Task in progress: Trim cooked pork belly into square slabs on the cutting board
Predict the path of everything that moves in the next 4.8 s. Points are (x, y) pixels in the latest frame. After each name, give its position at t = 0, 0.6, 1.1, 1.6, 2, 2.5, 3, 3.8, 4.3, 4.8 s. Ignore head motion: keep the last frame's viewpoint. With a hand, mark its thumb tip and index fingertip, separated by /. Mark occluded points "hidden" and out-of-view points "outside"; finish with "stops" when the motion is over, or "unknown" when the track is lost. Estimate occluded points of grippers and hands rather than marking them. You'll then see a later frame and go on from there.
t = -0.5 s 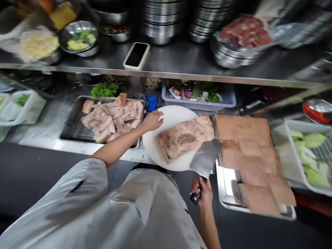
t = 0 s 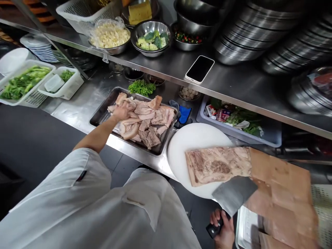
cleaver with black handle: (233, 198) (229, 206) (231, 207) (266, 207) (269, 203) (265, 209) (260, 178) (259, 174) (249, 178) (247, 188)
long cooked pork belly slab: (219, 165) (219, 165) (219, 165) (216, 161) (211, 155) (210, 155) (205, 154) (206, 155) stops
curved fatty pork offcut: (131, 131) (131, 131) (122, 126) stops
left hand: (131, 116)/(132, 108) (128, 118)/(126, 110) (128, 128)/(135, 125) (207, 169)/(209, 163) (218, 173)/(223, 162) (236, 167)/(240, 158) (237, 167)/(238, 158) (237, 167)/(239, 159) stops
right hand: (221, 210)/(221, 220) (212, 218)/(214, 228) (215, 220)/(217, 230) (261, 223)/(260, 231) (271, 223)/(265, 225) (270, 232)/(263, 234) (258, 192)/(259, 198) (259, 191)/(259, 196) (253, 193)/(256, 198) (249, 195)/(251, 198)

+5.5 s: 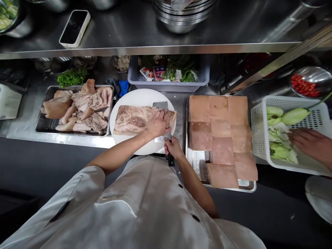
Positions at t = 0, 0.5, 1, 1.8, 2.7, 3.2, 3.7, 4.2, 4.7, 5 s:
cleaver with black handle: (164, 121) (160, 135) (156, 122) (150, 132) (141, 130) (136, 133) (130, 133) (124, 133) (119, 130) (116, 135)
long cooked pork belly slab: (144, 120) (144, 121) (146, 120) (149, 119) (148, 119) (151, 120) (148, 120) (146, 120) (143, 119) (143, 120)
ragged sheet of pork meat and fat: hidden (150, 116) (147, 115) (140, 114) (130, 107) (124, 105) (109, 104) (87, 102) (59, 102) (54, 101)
left hand: (170, 126)/(170, 113) (154, 117)/(157, 107) unknown
right hand: (163, 139)/(168, 141) (158, 142)/(162, 144) (155, 139)/(159, 143) (146, 141)/(152, 144) (138, 139)/(143, 143) (133, 138)/(137, 142) (128, 137)/(131, 142) (121, 134)/(127, 139) (116, 133)/(122, 138) (112, 135)/(118, 140)

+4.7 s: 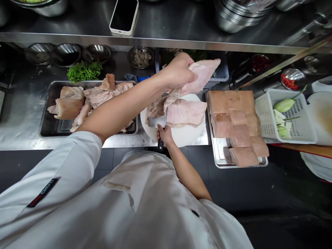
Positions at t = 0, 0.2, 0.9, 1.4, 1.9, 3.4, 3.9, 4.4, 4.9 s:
cleaver with black handle: (158, 124) (155, 130) (124, 121) (180, 122) (219, 137) (205, 101) (212, 118) (211, 128) (240, 104)
long cooked pork belly slab: (176, 113) (177, 114) (175, 113) (175, 113) (175, 113) (174, 89) (185, 111) (180, 122) (180, 113)
ragged sheet of pork meat and fat: (190, 80) (186, 80) (110, 97) (80, 103) (85, 121) stops
left hand: (192, 79)/(191, 79) (188, 74)/(188, 73) unknown
right hand: (156, 127)/(160, 133) (152, 130)/(156, 135) (128, 133)/(134, 134) (178, 137)/(184, 141) (214, 148)/(218, 154) (207, 110)/(208, 110) (211, 125)/(214, 127) (208, 122)/(211, 125) (232, 122)/(237, 124)

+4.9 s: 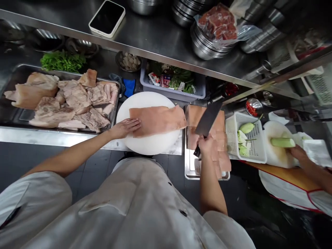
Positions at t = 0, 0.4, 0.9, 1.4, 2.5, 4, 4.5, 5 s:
cleaver with black handle: (207, 121) (196, 132) (138, 126) (133, 125) (130, 109) (137, 123) (147, 123) (154, 126)
narrow pork belly strip: hidden hidden hidden hidden hidden (128, 120) (124, 119) (96, 111)
left hand: (129, 129)/(141, 126) (121, 113)/(123, 108) (131, 118)/(131, 116) (131, 115)/(133, 111) (132, 116)/(135, 112) (131, 120)/(129, 112) (127, 123)/(124, 119) unknown
right hand: (200, 136)/(204, 138) (191, 154)/(193, 153) (143, 150)/(142, 143) (135, 148)/(136, 142) (134, 128)/(134, 124) (139, 148)/(140, 144) (147, 149)/(149, 145) (158, 149)/(158, 146)

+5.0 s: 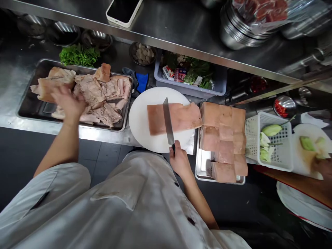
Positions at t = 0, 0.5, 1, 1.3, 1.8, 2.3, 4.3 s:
cleaver with black handle: (169, 124) (171, 121) (171, 120) (171, 121) (170, 113) (168, 108) (163, 116)
narrow pork belly strip: (111, 106) (79, 96) stops
right hand: (172, 149)/(171, 145) (174, 147)/(173, 145) (175, 147)/(173, 145) (174, 147)/(173, 145) (173, 139)/(172, 136) (172, 131)/(171, 128) (167, 140)/(166, 137)

